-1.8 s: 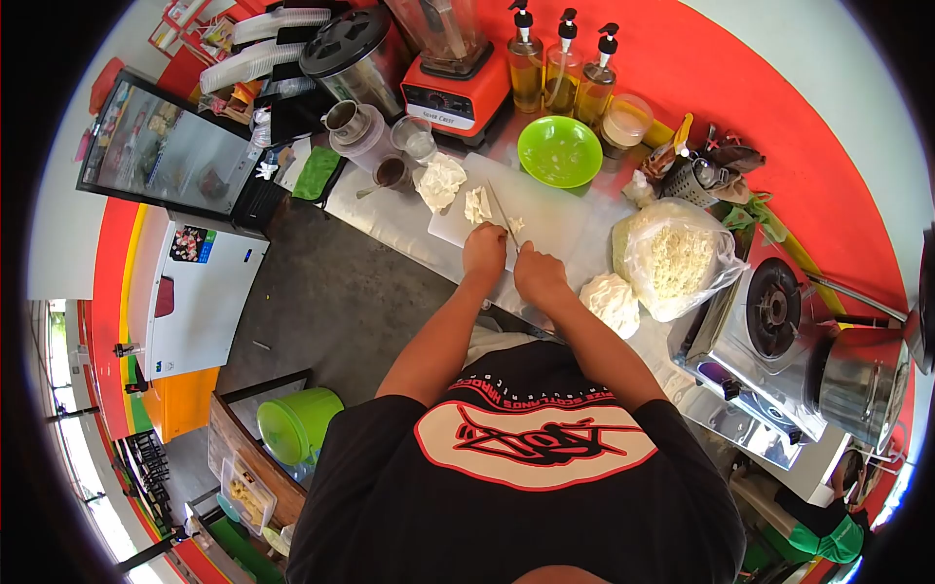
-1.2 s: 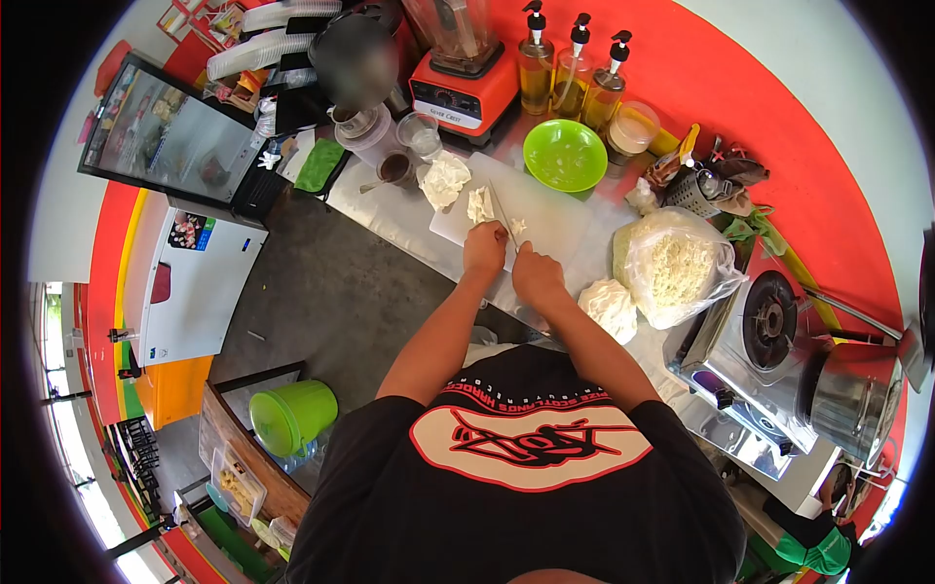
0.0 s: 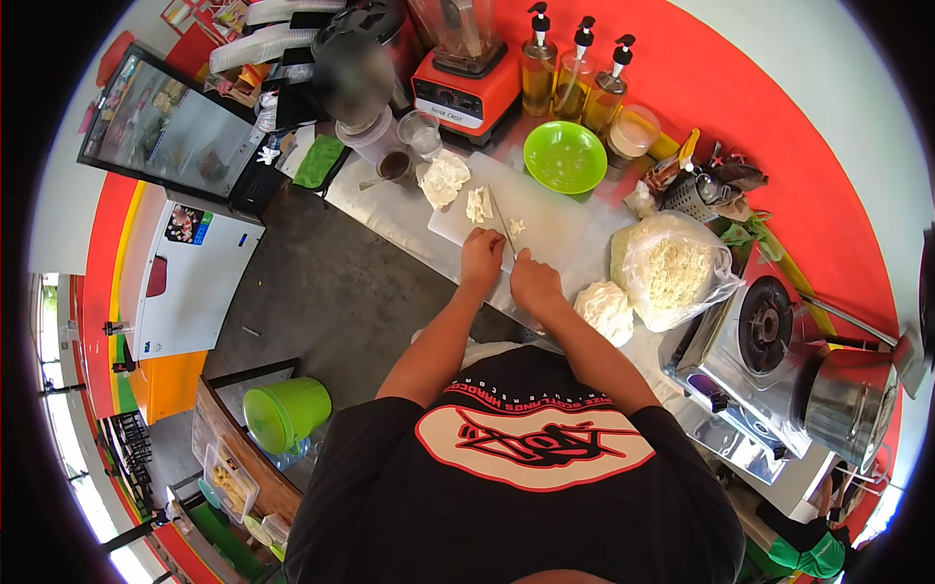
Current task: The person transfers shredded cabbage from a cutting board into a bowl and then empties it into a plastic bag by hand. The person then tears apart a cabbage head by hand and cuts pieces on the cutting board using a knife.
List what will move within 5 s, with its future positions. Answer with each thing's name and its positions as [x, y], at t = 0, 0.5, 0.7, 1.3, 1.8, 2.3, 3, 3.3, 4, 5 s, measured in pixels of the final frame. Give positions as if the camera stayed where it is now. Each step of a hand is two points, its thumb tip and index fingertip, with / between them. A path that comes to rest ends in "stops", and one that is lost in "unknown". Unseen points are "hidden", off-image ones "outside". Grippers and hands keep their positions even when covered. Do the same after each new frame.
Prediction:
kitchen knife: [505, 229] [504, 233] [505, 233] [504, 228] [514, 230] [508, 245] [528, 230] [520, 229] [527, 230] [517, 233]
cabbage strip: hidden hidden hidden hidden hidden [470, 202] [509, 243] [513, 246] stops
small pile of chopped cabbage: [517, 226] [517, 226] [517, 226] [517, 226] [522, 228] [540, 225] stops
left hand: [501, 237]/[500, 236] [499, 237]/[499, 234] [500, 237]/[499, 234] [500, 237]/[501, 235] [499, 240]/[498, 241] [484, 219]/[485, 201] [507, 246]/[513, 235] [506, 250]/[516, 237] [514, 236]/[517, 236] [512, 237]/[513, 239]
right hand: [521, 267]/[525, 261] [519, 273]/[524, 265] [523, 275]/[527, 266] [518, 275]/[526, 264] [517, 267]/[530, 265] [520, 285]/[532, 278] [535, 267]/[547, 261] [534, 265]/[546, 258] [537, 267]/[541, 260] [531, 265]/[537, 259]

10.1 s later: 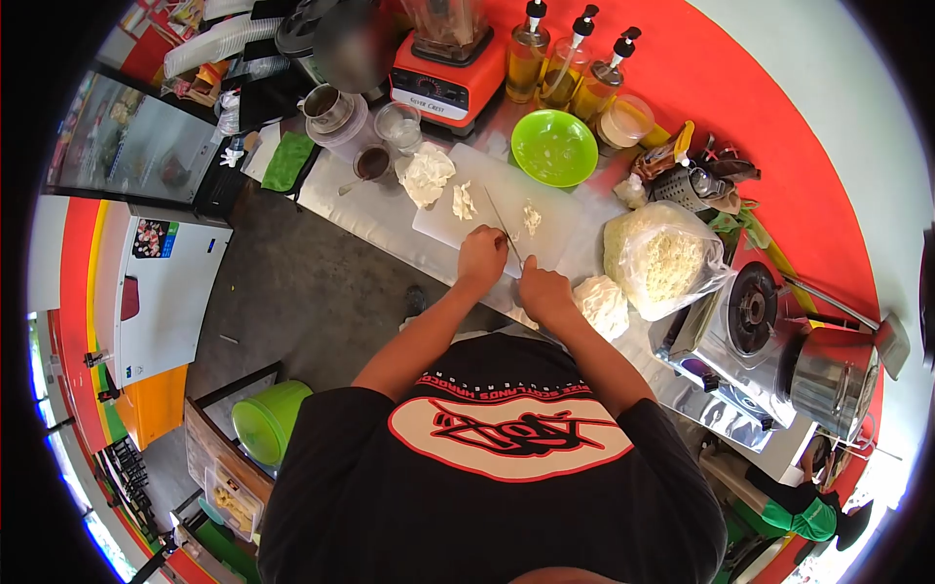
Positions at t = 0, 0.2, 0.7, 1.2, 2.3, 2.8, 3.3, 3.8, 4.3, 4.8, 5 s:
right hand: [530, 281]/[534, 270] [528, 275]/[531, 263] [525, 275]/[529, 265] [520, 275]/[524, 267] [519, 276]/[522, 268] [519, 273]/[523, 262] [516, 278]/[521, 266] [518, 279]/[522, 263] [517, 289]/[521, 271] stops

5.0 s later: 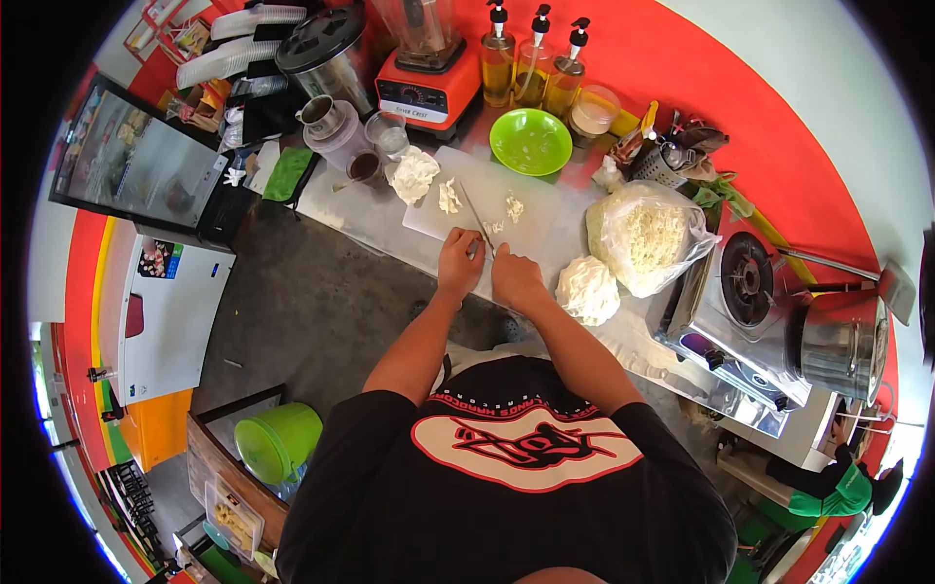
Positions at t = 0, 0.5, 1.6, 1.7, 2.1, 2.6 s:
kitchen knife: [481, 225] [481, 228] [508, 225] [514, 220] [503, 217] [505, 212]
cabbage strip: hidden hidden [444, 198] [444, 198] [444, 190] [487, 225]
left hand: [481, 240]/[480, 235] [481, 242]/[480, 236] [468, 244]/[468, 241] [465, 238]/[466, 232] [455, 211]/[455, 196] [486, 233]/[486, 224]
right hand: [504, 274]/[508, 257] [504, 282]/[507, 266] [513, 267]/[521, 253] [519, 261]/[528, 248] [519, 255]/[523, 241] [524, 255]/[525, 239]

